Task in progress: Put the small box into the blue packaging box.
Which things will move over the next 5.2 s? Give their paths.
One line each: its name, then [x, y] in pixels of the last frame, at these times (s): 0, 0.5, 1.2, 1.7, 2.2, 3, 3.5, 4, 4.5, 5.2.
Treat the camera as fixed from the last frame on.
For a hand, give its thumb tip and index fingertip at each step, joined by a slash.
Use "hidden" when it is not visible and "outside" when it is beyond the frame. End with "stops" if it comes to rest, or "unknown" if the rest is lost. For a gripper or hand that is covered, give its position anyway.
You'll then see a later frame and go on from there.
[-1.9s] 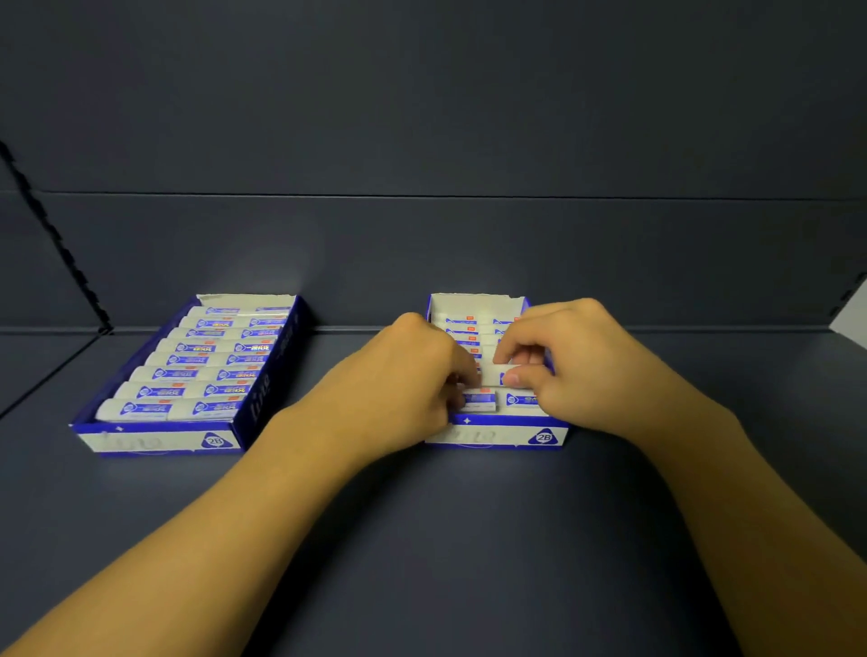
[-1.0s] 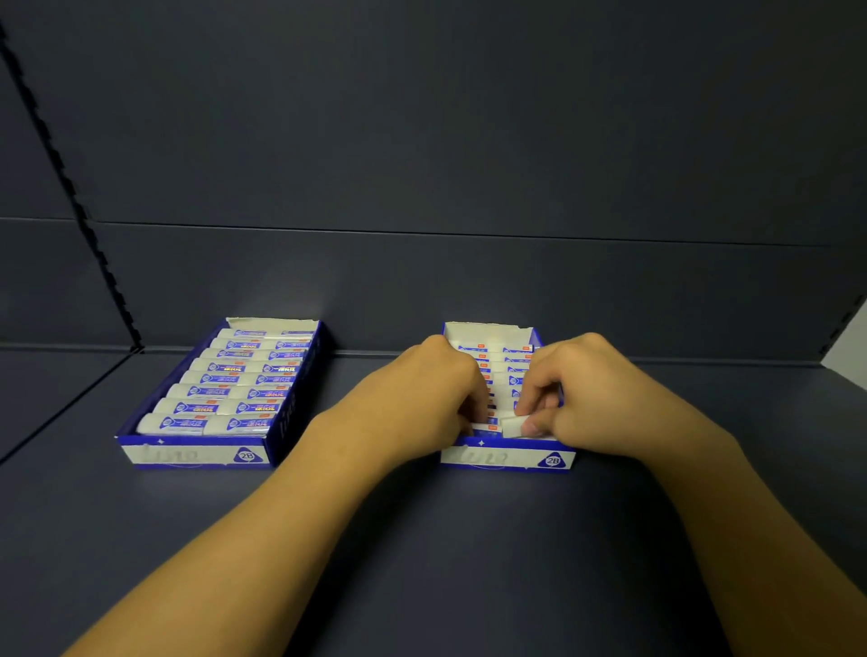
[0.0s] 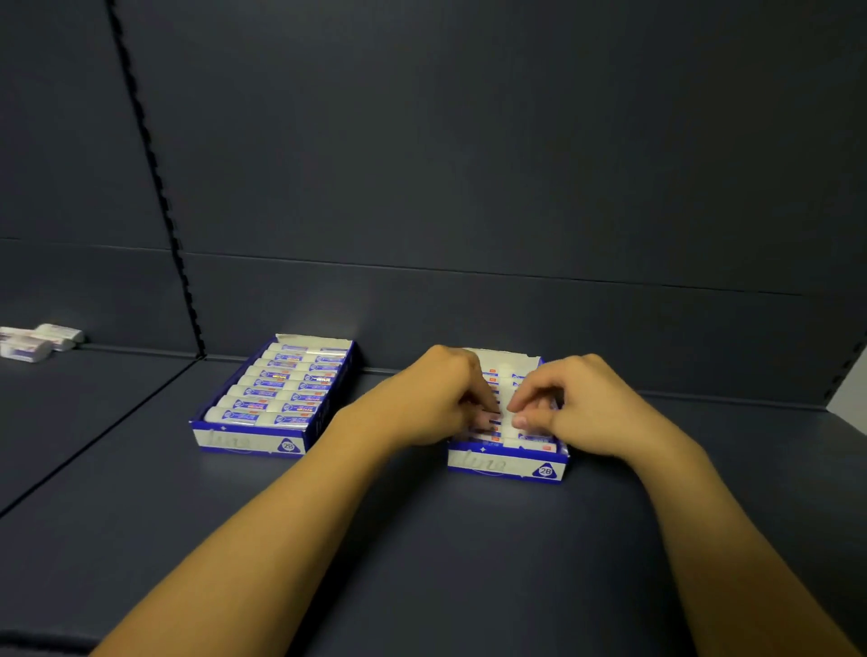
left hand: [480, 412]/[495, 403] [384, 381]/[390, 375] [54, 403]/[72, 415] outside outside outside outside outside outside outside
right hand: [515, 424]/[511, 415] [479, 393]/[480, 381] [316, 433]/[319, 412] [13, 531]/[35, 491] outside outside/[1, 362] [7, 357]/[10, 360] outside/[10, 342] outside outside/[5, 351]

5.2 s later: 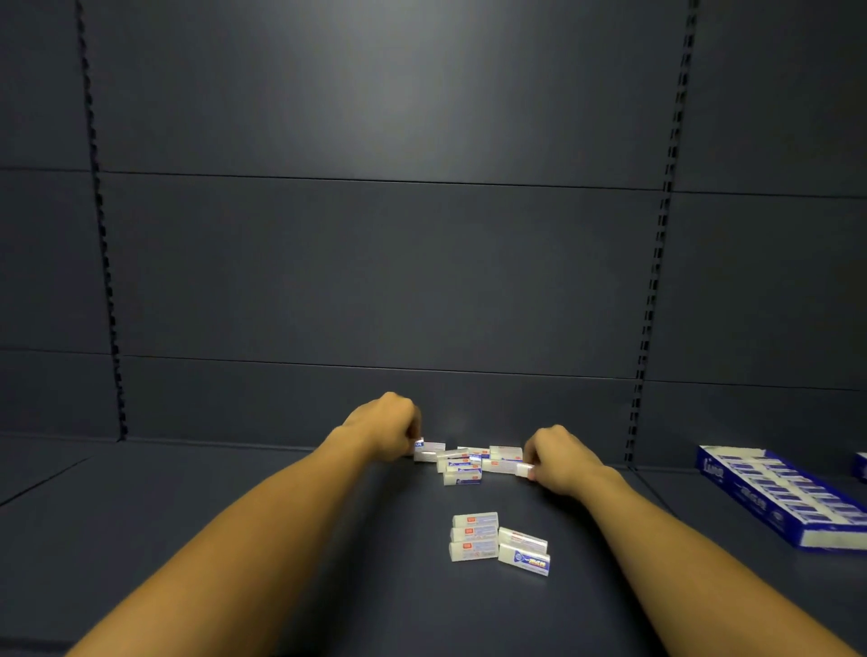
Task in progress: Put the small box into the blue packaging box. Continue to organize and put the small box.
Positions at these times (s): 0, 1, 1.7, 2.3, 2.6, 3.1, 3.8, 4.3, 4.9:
small white and blue eraser box: [427, 446] [733, 514] outside outside outside outside outside outside outside
small white and blue eraser box: [523, 470] outside outside outside outside outside outside outside outside
left hand: [406, 441]/[410, 437] [707, 499]/[718, 499] outside outside outside outside outside outside outside
right hand: [530, 472]/[528, 468] outside outside outside outside outside outside outside outside

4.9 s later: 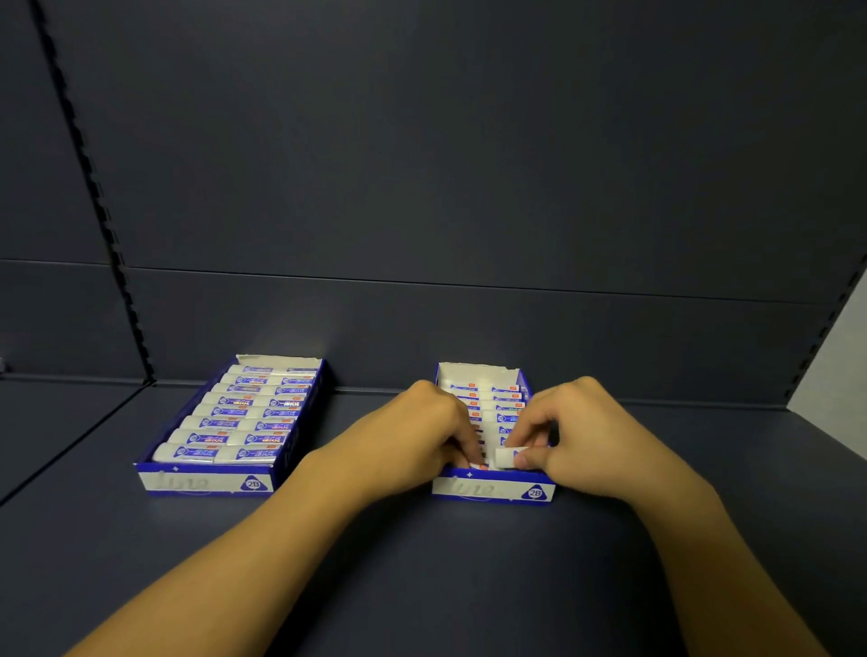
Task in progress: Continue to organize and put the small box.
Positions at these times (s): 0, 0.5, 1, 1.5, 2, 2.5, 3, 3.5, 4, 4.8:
left hand: [459, 451]/[482, 453] [463, 455]/[482, 459] [463, 457]/[483, 460] [464, 457]/[483, 461] [420, 395]/[448, 397] [288, 378]/[310, 364] [40, 434]/[58, 445] outside outside outside
right hand: [510, 462]/[507, 445] [517, 463]/[499, 451] [517, 467]/[499, 458] [517, 469]/[499, 459] [524, 396]/[500, 403] [472, 396]/[468, 384] [360, 432]/[357, 419] [36, 532]/[55, 502] outside outside

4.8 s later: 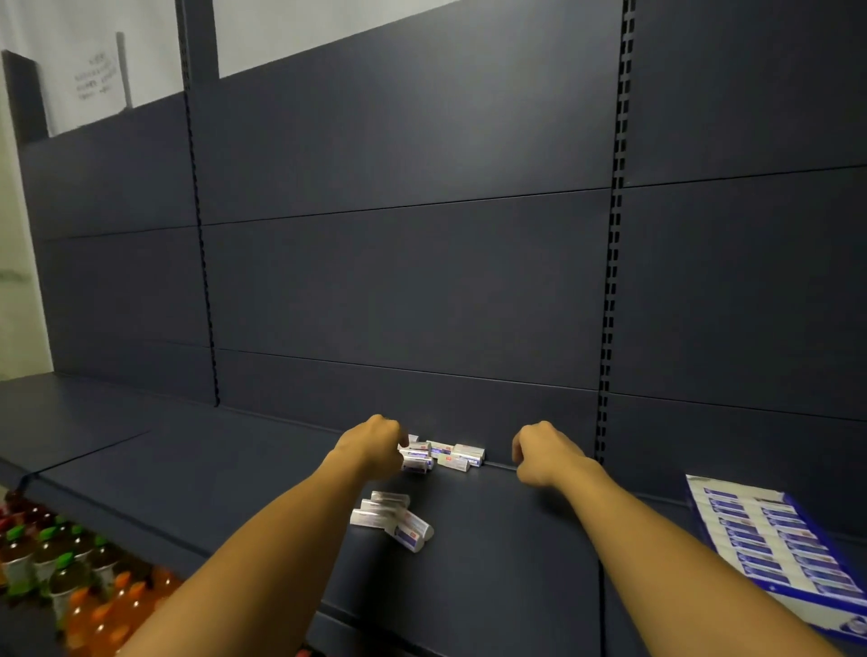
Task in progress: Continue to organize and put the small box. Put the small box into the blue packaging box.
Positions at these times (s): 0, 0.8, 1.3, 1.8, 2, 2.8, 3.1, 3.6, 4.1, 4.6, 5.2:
small white and blue eraser box: hidden hidden hidden [416, 444] [414, 444] [410, 441] [412, 442] [462, 436] [609, 490] [806, 607] outside
small white and blue eraser box: hidden [452, 462] [452, 462] [452, 462] [452, 462] [446, 464] [456, 461] [531, 458] [757, 567] outside outside
left hand: [390, 452]/[403, 440] [388, 434]/[397, 430] [400, 421]/[411, 416] [411, 445]/[422, 435] [410, 444]/[418, 437] [409, 446]/[417, 437] [412, 448]/[419, 436] [453, 437]/[465, 429] [592, 503]/[608, 482] [787, 619]/[790, 591] outside
right hand: [536, 467]/[521, 466] [477, 460]/[468, 452] [473, 451]/[468, 436] [475, 451]/[469, 438] [472, 452]/[466, 443] [457, 467]/[452, 464] [461, 472]/[451, 452] [536, 466]/[527, 453] [776, 596]/[765, 564] outside outside

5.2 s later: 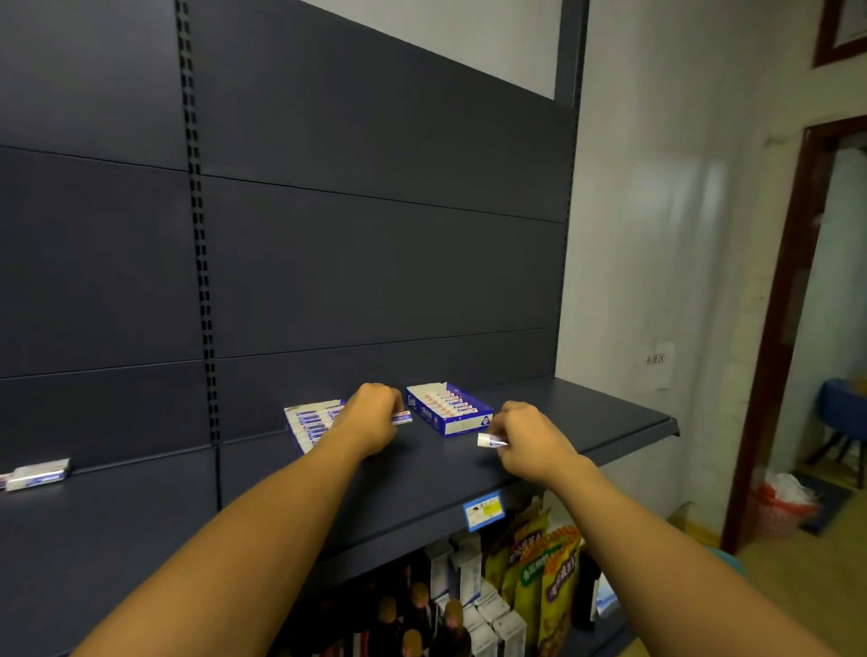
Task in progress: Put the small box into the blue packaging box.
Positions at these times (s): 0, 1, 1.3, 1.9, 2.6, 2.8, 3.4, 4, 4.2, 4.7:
small white and blue eraser box: [401, 417] [416, 381] [426, 382] [427, 389] [424, 394] [423, 395] hidden hidden hidden hidden
small white and blue eraser box: [490, 440] [469, 378] [460, 375] [447, 378] [441, 390] [440, 391] hidden hidden hidden hidden
left hand: [385, 423]/[397, 412] [410, 386]/[414, 380] [422, 384]/[424, 377] [416, 392]/[419, 389] [418, 390]/[419, 388] [408, 381]/[412, 378] [362, 385]/[360, 383] [222, 436]/[211, 444] [158, 467]/[148, 471] outside
right hand: [491, 449]/[487, 429] [471, 384]/[468, 373] [464, 378]/[459, 370] [453, 381]/[447, 375] [446, 391]/[438, 386] [445, 392]/[437, 387] [418, 367]/[403, 366] [340, 398]/[328, 397] [312, 416]/[295, 415] [230, 467]/[208, 470]

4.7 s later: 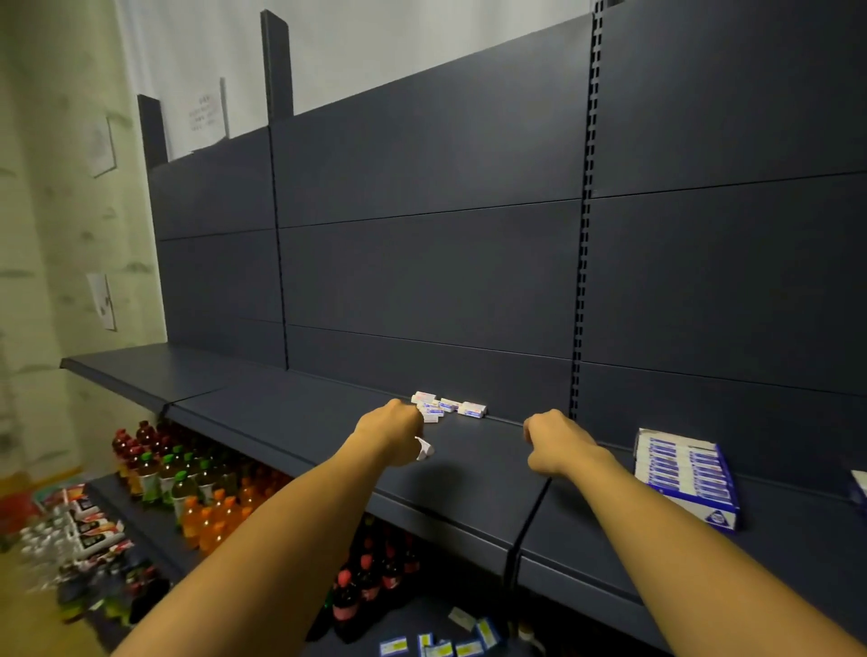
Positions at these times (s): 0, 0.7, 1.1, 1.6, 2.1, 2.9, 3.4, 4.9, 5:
small white and blue eraser box: hidden [422, 395] [422, 395] [422, 395] [417, 396] [404, 381] [427, 385] [634, 506] [658, 527]
small white and blue eraser box: [470, 412] [470, 412] [470, 412] [470, 412] [470, 412] [463, 412] [477, 410] [754, 615] [795, 654]
left hand: [414, 440]/[415, 431] [388, 405]/[394, 401] [402, 401]/[405, 397] [414, 400]/[422, 394] [411, 398]/[412, 397] [402, 389]/[409, 381] [423, 391]/[431, 385] [615, 496]/[635, 490] [637, 514]/[661, 511]
right hand: [551, 454]/[538, 449] [492, 405]/[485, 401] [494, 408]/[484, 405] [494, 406]/[485, 402] [480, 413]/[475, 408] [465, 419]/[466, 409] [477, 416]/[479, 413] [765, 639]/[772, 630] outside

